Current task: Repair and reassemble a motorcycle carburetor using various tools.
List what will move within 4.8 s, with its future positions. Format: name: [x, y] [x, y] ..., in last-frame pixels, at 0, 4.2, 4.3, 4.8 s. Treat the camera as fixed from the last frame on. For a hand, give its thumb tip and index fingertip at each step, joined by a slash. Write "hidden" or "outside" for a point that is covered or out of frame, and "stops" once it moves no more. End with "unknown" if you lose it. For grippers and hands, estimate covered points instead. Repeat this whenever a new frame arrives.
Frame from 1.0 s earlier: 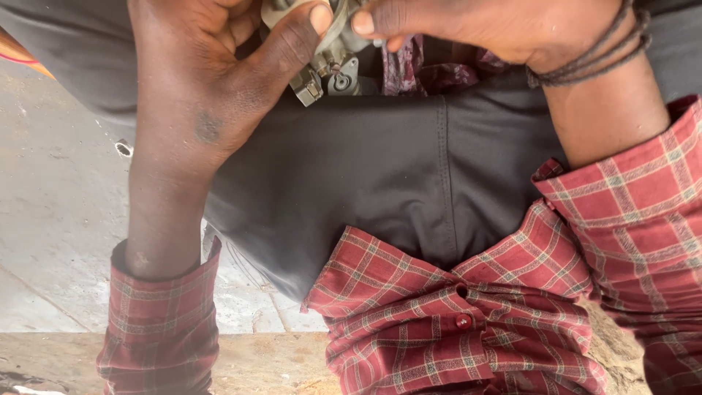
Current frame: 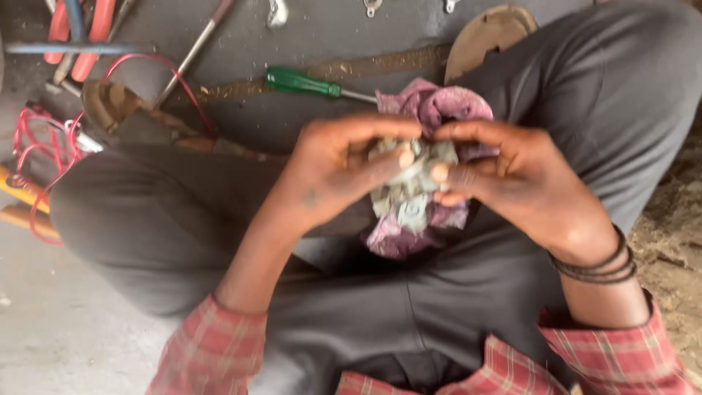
metal carburetor body: [410, 182] [385, 167] [386, 166] [404, 171]
left hand: [403, 161]/[415, 130] [385, 147]/[392, 124] [388, 151]/[395, 127] [401, 158]/[410, 123]

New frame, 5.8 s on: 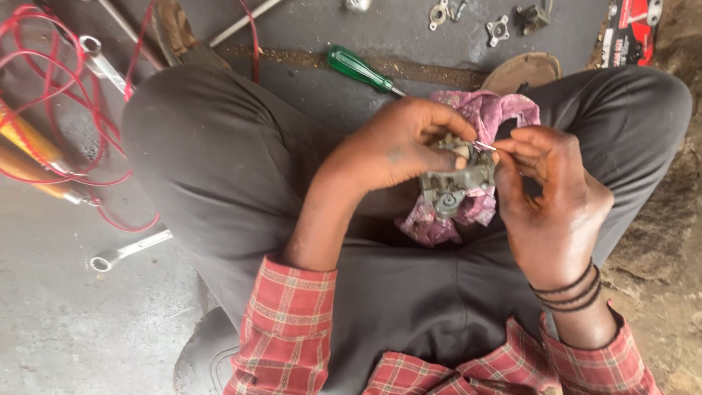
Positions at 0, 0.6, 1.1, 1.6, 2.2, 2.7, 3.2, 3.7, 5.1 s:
metal carburetor body: [456, 173] [451, 176] [443, 183] [440, 185] [442, 183] [456, 196] stops
thin metal float pin: [486, 146] [474, 151] [449, 157] hidden hidden hidden [464, 205] [459, 216] hidden
left hand: [460, 171]/[475, 144] [454, 169]/[471, 142] [454, 172]/[468, 145] [444, 175]/[466, 147] [455, 184]/[474, 152] [447, 220]/[465, 159] [451, 219]/[466, 170] [446, 219]/[457, 173] [465, 256]/[459, 148]
right hand: [499, 157]/[519, 139] [488, 158]/[508, 142] [462, 168]/[465, 154] [471, 167]/[464, 153] [466, 179]/[469, 165] [461, 218]/[481, 187] [455, 223]/[474, 183] [451, 234]/[468, 190] [465, 226]/[485, 184]

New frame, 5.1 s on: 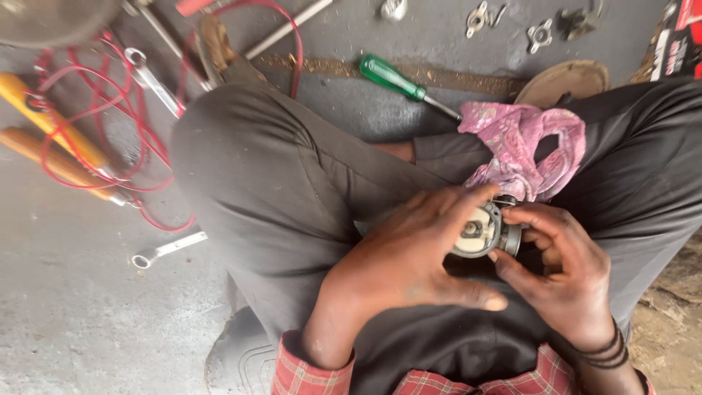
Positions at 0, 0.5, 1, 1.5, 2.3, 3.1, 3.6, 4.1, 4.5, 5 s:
metal carburetor body: [483, 228] [512, 233] [507, 278] [504, 310] [414, 44] [418, 51] [430, 46] [441, 39] [453, 33] [455, 40]
silver carburetor float bowl: hidden outside outside outside outside outside [506, 40] [488, 54] [477, 59] [482, 68]
left hand: [493, 296]/[489, 179] [476, 183]/[500, 209] unknown
right hand: [492, 253]/[515, 212] [531, 258]/[566, 227] unknown

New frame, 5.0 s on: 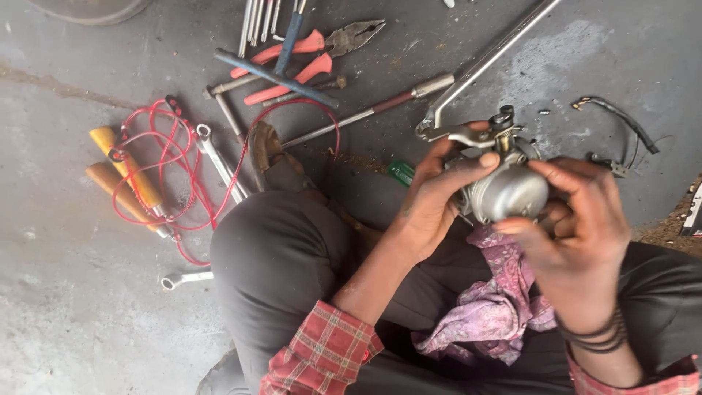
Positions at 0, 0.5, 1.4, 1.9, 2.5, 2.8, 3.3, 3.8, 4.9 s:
metal carburetor body: [496, 159] [491, 160] [499, 139] [491, 127] [496, 144] [503, 143] [498, 149] [495, 158] [472, 139]
silver carburetor float bowl: [512, 193] [508, 189] [508, 168] [500, 154] [502, 175] [519, 180] [520, 179] [512, 189] [485, 168]
small metal screw: hidden hidden hidden hidden [546, 141] [598, 138] [531, 156] [515, 165] hidden
left hand: [488, 164]/[489, 129] [488, 154]/[496, 138] [452, 164]/[478, 122] [407, 150]/[459, 110] [420, 142]/[465, 118] [439, 135]/[481, 113] [463, 135]/[487, 117] [482, 142]/[489, 121] [427, 121]/[457, 111]
right hand: [488, 226]/[538, 165] [518, 206]/[538, 166] outside [538, 149]/[532, 130] [562, 110]/[564, 104] [619, 140]/[610, 133] [552, 169]/[541, 148] [535, 171]/[529, 156] [533, 160]/[533, 145]

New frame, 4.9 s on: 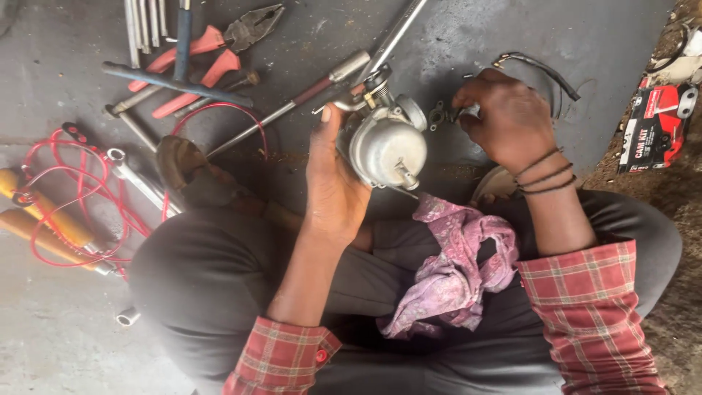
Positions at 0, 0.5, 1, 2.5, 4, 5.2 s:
metal carburetor body: [381, 121] [385, 119] [386, 110] [369, 107] [342, 89] [355, 100]
silver carburetor float bowl: [391, 153] [398, 148] [389, 143] [378, 137] [371, 112] [385, 125]
small metal screw: hidden hidden [460, 94] [436, 99] [333, 161] [324, 181]
left hand: [325, 113]/[361, 93] [329, 109]/[366, 87] [319, 103]/[355, 81] [307, 112]/[341, 89] [294, 102]/[310, 70] [329, 104]/[337, 87]
right hand: [461, 121]/[458, 107] [466, 103]/[461, 99] [567, 31]/[562, 24] [450, 101]/[445, 93] [394, 160]/[389, 148] [389, 169]/[380, 172]

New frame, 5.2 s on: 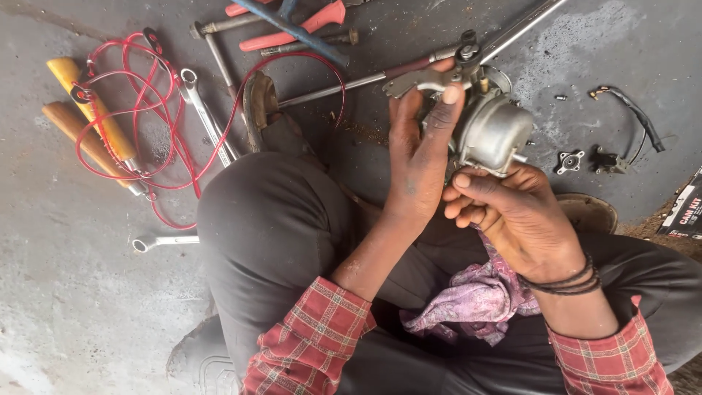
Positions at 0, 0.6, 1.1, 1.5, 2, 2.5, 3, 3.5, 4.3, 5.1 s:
metal carburetor body: [474, 99] [483, 102] [491, 108] [497, 117] [492, 118] [476, 117] [473, 119] [475, 120] [460, 121] [470, 138]
silver carburetor float bowl: [496, 134] [503, 131] [518, 132] [524, 142] [522, 140] [514, 132] [510, 134] [511, 138] [498, 135] [494, 160]
small metal screw: [456, 171] [468, 162] [492, 167] [496, 171] [500, 176] hidden hidden hidden [482, 167] hidden
left hand: [452, 94]/[454, 79] [448, 91]/[460, 77] [483, 115]/[481, 77] [489, 132]/[486, 74] [491, 142]/[480, 82] [485, 141]/[465, 82] [470, 122]/[461, 78] [470, 121]/[467, 85] [468, 135]/[466, 93] [477, 131]/[470, 88]
right hand: [471, 179]/[459, 179] [503, 171]/[545, 116] [525, 161]/[555, 113] [506, 179]/[564, 117] [505, 179]/[552, 118] [499, 169]/[545, 120] [494, 169]/[533, 117] [495, 169]/[532, 111] [500, 168]/[517, 106] [468, 186]/[494, 127]

